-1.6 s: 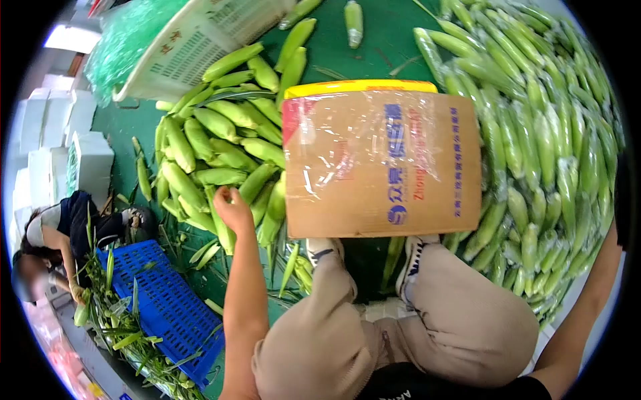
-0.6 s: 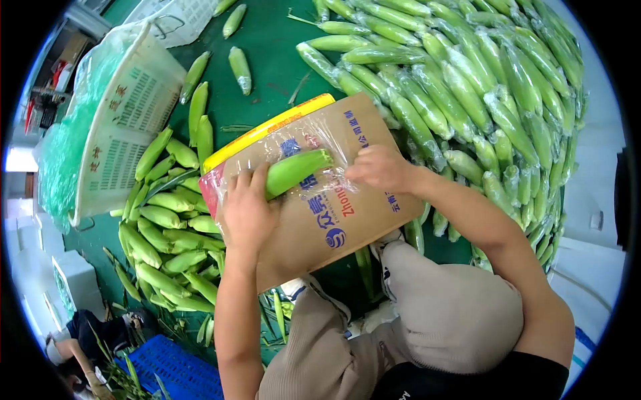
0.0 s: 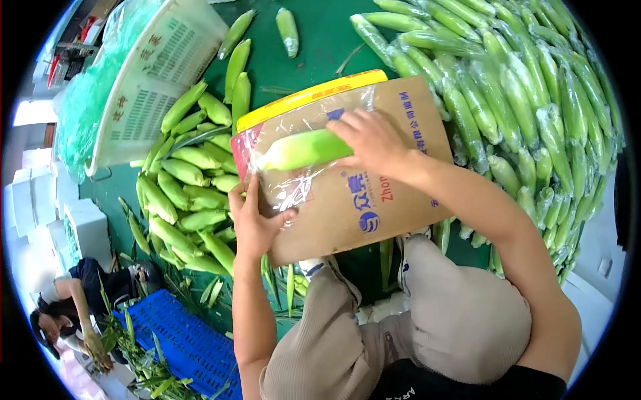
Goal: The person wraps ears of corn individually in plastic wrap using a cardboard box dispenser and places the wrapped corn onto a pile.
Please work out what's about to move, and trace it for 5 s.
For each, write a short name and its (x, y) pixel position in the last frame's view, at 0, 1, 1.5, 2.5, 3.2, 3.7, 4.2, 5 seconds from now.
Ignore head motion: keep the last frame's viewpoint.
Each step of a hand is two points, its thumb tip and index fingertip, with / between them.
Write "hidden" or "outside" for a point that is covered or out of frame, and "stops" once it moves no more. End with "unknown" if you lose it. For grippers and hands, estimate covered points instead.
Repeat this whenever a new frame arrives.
ear of corn in green husk: (307, 149) (296, 146) (330, 164) (353, 279) (319, 261) hidden hidden hidden
clear plastic wrap: (301, 155) (288, 137) (300, 143) (300, 155) (326, 152) (326, 152) (326, 152) (335, 132)
left hand: (290, 210)/(256, 176) (295, 111)/(279, 99) (327, 177)/(327, 140) (344, 299)/(347, 270) (282, 264)/(290, 227) unknown
right hand: (336, 164)/(332, 126) (345, 158)/(328, 120) (342, 182)/(334, 154) (328, 180)/(309, 153) (364, 289)/(340, 256) unknown

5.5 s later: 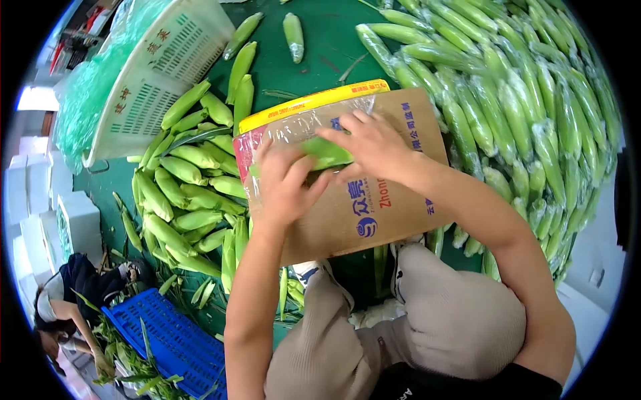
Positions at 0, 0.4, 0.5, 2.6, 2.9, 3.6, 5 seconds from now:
ear of corn in green husk: (312, 155) (325, 149) (323, 176) (363, 261) (548, 92) hidden hidden
ear of corn in green husk: hidden hidden hidden hidden hidden (187, 254) (320, 161)
clear plastic wrap: (301, 140) (308, 141) (312, 146) (328, 156) (328, 156) (328, 156) (310, 147)
left hand: (324, 178)/(306, 153) (257, 193)/(257, 188) (261, 202)/(262, 195) (298, 238)/(301, 193) (321, 227)/(325, 219) (208, 250)/(195, 266) (314, 177)/(310, 138)
right hand: (340, 169)/(326, 132) (362, 171)/(345, 132) (366, 196)/(344, 158) (360, 290)/(328, 243) (548, 105)/(532, 100) (429, 172)/(425, 158) (343, 172)/(341, 143)

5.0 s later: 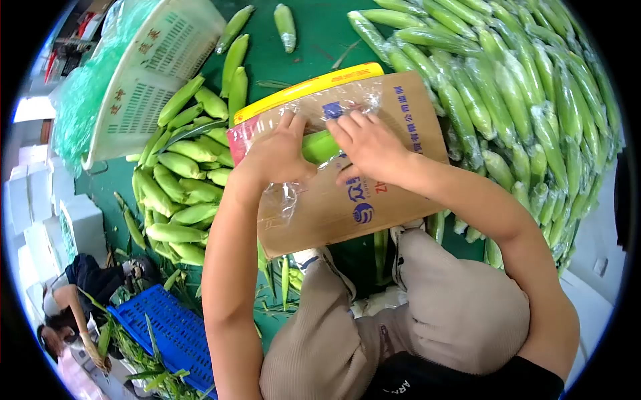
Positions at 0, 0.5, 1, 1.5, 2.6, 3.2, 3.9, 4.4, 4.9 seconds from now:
ear of corn in green husk: (312, 148) (314, 135) (314, 151) (296, 135) (368, 299) (342, 234) hidden hidden hidden
ear of corn in green husk: hidden hidden hidden hidden hidden hidden hidden (224, 168) (345, 155)
clear plastic wrap: (306, 135) (310, 126) (314, 118) (304, 113) (317, 147) (317, 147) (317, 147) (317, 147) (328, 146)
left hand: (307, 165)/(301, 125) (257, 186)/(254, 176) (307, 144)/(290, 128) (318, 162)/(312, 133) (353, 319)/(359, 294) (271, 207)/(304, 180) unknown
right hand: (336, 159)/(333, 129) (354, 159)/(348, 121) (342, 148)/(323, 118) (342, 147)/(322, 118) (344, 223)/(314, 189) (358, 278)/(337, 265) unknown

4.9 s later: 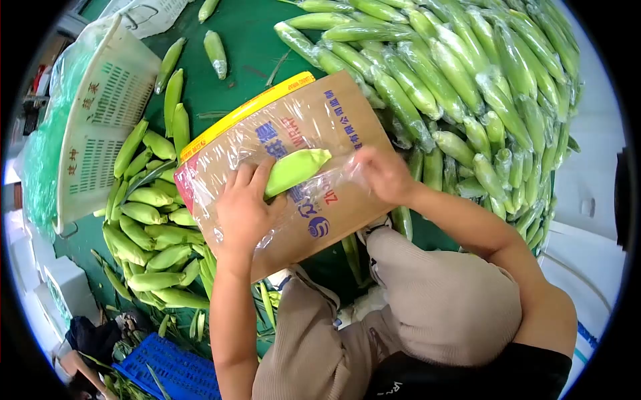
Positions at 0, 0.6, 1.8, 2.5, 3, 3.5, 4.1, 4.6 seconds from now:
ear of corn in green husk: (283, 175) (265, 172) (222, 149) (343, 277) (308, 259) (527, 122) hidden hidden
ear of corn in green husk: hidden hidden hidden hidden hidden hidden (165, 268) (264, 164)
clear plastic wrap: (275, 165) (258, 157) (246, 137) (260, 170) (268, 163) stops
left hand: (280, 193)/(271, 159) (271, 189)/(241, 153) (246, 160)/(226, 125) (330, 301)/(328, 278) (263, 270)/(254, 237) (185, 247)/(178, 238) (174, 258)/(182, 271) (240, 205)/(225, 166)
right hand: (348, 166)/(342, 163) (282, 190)/(277, 150) (261, 162)/(240, 127) (271, 191)/(241, 176) (341, 289)/(314, 252) (507, 123)/(505, 117) (370, 185)/(357, 171) (351, 169)/(330, 152)

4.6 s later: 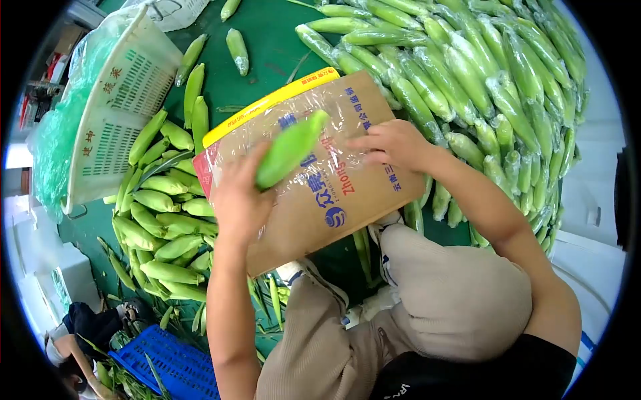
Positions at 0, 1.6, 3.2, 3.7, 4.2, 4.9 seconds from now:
ear of corn in green husk: (287, 150) (259, 117) (367, 261) hidden hidden hidden
ear of corn in green husk: hidden hidden hidden hidden (236, 271) (249, 173)
clear plastic wrap: (285, 150) (273, 118) (285, 157) stops
left hand: (261, 189)/(250, 149) (249, 125)/(232, 98) (292, 254)/(323, 229) (198, 268)/(190, 262) (239, 285)/(228, 290) (252, 214)/(220, 178)
right hand: (369, 162)/(350, 145) (285, 135)/(272, 98) (347, 272)/(328, 276) (538, 58)/(537, 53) (398, 135)/(387, 120) (373, 157)/(351, 139)

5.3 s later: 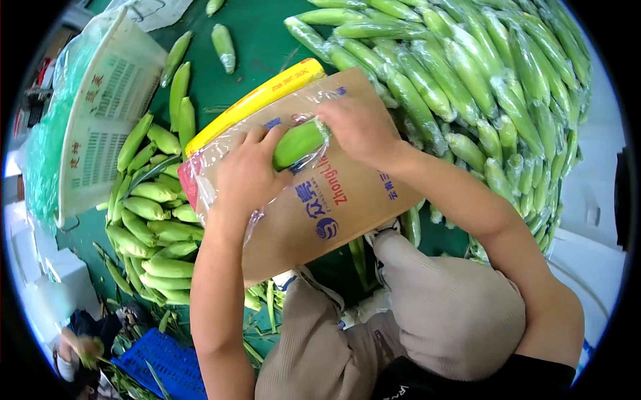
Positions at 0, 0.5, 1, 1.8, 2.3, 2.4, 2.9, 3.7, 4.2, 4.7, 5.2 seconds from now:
ear of corn in green husk: (285, 149) (261, 162) (283, 211) (299, 181) (360, 302) (350, 293) (279, 242) hidden hidden hidden hidden
ear of corn in green husk: (235, 288) (235, 288) (235, 288) (235, 288) (235, 288) (235, 288) (233, 282) (231, 275) (289, 166) (260, 162) (272, 179)
clear plastic wrap: (270, 150) (257, 160) (264, 161) (275, 143) (258, 179) (268, 165) (268, 165) (268, 165) (272, 159) (261, 150) (259, 166)
left hand: (282, 173)/(284, 130) (259, 236)/(226, 204) (280, 232)/(268, 208) (275, 213)/(270, 181) (338, 322)/(338, 296) (331, 322)/(332, 292) (258, 231)/(231, 197) (246, 282)/(235, 293) (267, 205)/(255, 162) (272, 184)/(232, 148) (212, 230)/(209, 218)
right hand: (322, 121)/(320, 113) (296, 172)/(284, 136) (313, 220)/(297, 180) (265, 181)/(236, 155) (283, 200)/(255, 176) (313, 249)/(280, 219) (319, 293)/(292, 261) (410, 99)/(405, 78) (356, 165)/(343, 159) (293, 168)/(276, 138) (304, 187)/(290, 155)

